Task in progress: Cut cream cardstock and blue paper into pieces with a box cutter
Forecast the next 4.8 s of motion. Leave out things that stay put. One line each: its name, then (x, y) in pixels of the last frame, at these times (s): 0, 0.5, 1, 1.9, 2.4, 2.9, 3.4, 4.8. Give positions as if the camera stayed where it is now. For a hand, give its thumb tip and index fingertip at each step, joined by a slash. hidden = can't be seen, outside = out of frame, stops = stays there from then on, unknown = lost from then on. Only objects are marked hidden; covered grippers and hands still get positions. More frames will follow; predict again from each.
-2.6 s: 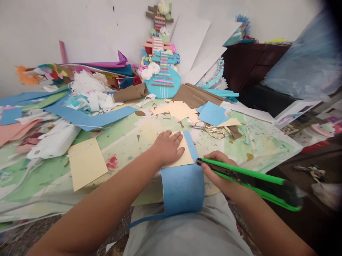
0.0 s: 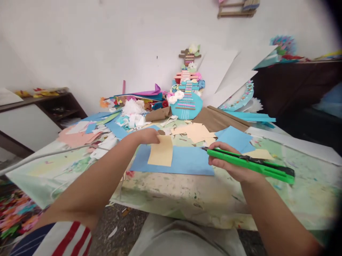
green box cutter: (248, 164) (225, 138) (219, 145) (214, 142) (210, 141) (208, 140) (212, 146) (200, 147)
cream cardstock rectangle: (161, 151) (169, 157) (164, 153) (164, 155) (166, 155) stops
large blue paper sheet: (172, 160) (178, 161) stops
left hand: (159, 140)/(159, 140) (166, 169)/(165, 161) (170, 156)/(171, 148) (171, 160)/(174, 152) (172, 160)/(173, 149) (173, 161)/(173, 150) stops
right hand: (212, 162)/(212, 151) (212, 131)/(210, 142) (197, 142)/(198, 142) (198, 140)/(197, 146) (194, 140)/(194, 144) (193, 141)/(193, 144) (188, 145)/(190, 145) (182, 144)/(185, 142)

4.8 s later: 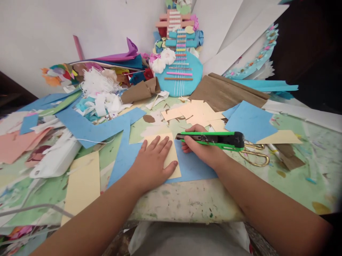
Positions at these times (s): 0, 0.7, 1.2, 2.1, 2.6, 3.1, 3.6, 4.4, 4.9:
green box cutter: (211, 139) (208, 145) (211, 145) (207, 149) (210, 151) (214, 161) (217, 169) (223, 197) (225, 225)
right hand: (183, 136)/(186, 133) (182, 140)/(183, 138) (181, 142)/(184, 143) (180, 143)/(184, 142) (180, 146)/(184, 146) (179, 155)/(185, 154) (182, 162)/(189, 163) (185, 175)/(191, 178) (186, 187)/(192, 190)

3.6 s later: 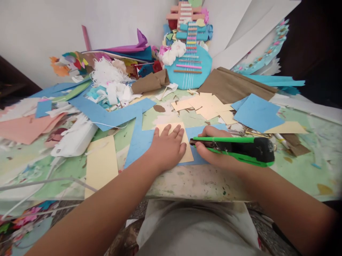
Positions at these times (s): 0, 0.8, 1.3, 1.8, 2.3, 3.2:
green box cutter: (234, 147) (240, 170) (244, 192) (243, 200) (264, 164) (202, 131)
cream cardstock rectangle: (174, 143) (174, 143) (173, 143) (172, 143) (161, 140) (161, 141)
right hand: (198, 143)/(205, 144) (201, 155)/(207, 157) (203, 165)/(210, 166) (208, 169)/(214, 172) (222, 143)/(226, 130) (192, 127)/(196, 116)

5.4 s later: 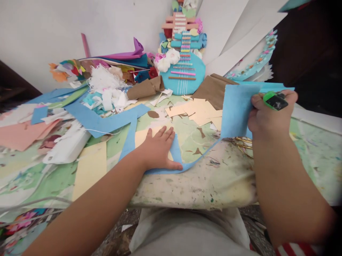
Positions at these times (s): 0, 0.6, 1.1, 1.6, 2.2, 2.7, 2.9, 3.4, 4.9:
green box cutter: hidden hidden (295, 121) (207, 195) (227, 190) (270, 132) (244, 144) (155, 180) (242, 177)
cream cardstock rectangle: (153, 148) (152, 148) (152, 151) (131, 189) (113, 194) (113, 187) (3, 215) (11, 176) (180, 182)
large blue paper sheet: (152, 153) (159, 156) (164, 160) (155, 191) (143, 199) (158, 177) (158, 177) (152, 171) (205, 220)
left hand: (183, 168)/(175, 132) (177, 155)/(171, 131) (167, 174)/(158, 144) (139, 218)/(144, 178) (85, 227)/(111, 191) (99, 218)/(104, 189) unknown

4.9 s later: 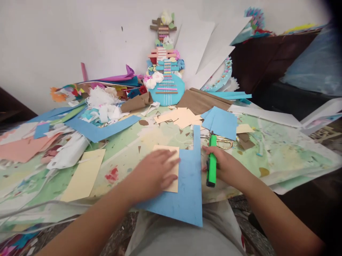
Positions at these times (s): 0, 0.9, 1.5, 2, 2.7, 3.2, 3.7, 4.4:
green box cutter: (212, 160) (203, 152) (201, 154) (201, 154) (249, 133) (231, 142) (233, 148) (190, 124)
cream cardstock rectangle: (165, 169) (174, 170) stops
large blue paper sheet: (182, 191) (177, 197) (178, 200) (178, 202) stops
left hand: (176, 175)/(180, 160) (183, 170)/(185, 153) (182, 171)/(186, 154) unknown
right hand: (204, 166)/(203, 154) (195, 162)/(195, 147) (197, 162)/(195, 150) (197, 162)/(195, 150) (236, 128)/(227, 129) (219, 136)/(219, 137) (217, 139)/(215, 133) (190, 131)/(187, 121)

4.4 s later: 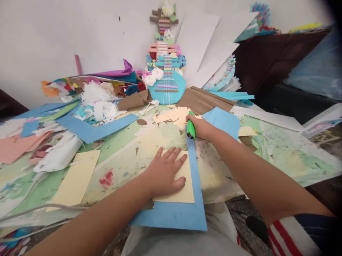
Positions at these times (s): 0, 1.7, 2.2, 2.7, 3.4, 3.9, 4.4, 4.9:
green box cutter: (191, 126) (201, 136) (197, 180) (197, 178) (210, 121) (205, 132) (204, 135) (203, 137)
cream cardstock rectangle: (174, 177) hidden (170, 159) stops
large blue paper sheet: (175, 210) hidden (172, 186) (173, 186) (175, 184) stops
right hand: (190, 133)/(188, 123) (192, 139)/(194, 126) (191, 172)/(183, 167) (190, 172)/(183, 167) (196, 117)/(195, 121) (188, 133)/(185, 130) (186, 135)/(184, 132) (186, 136)/(185, 137)

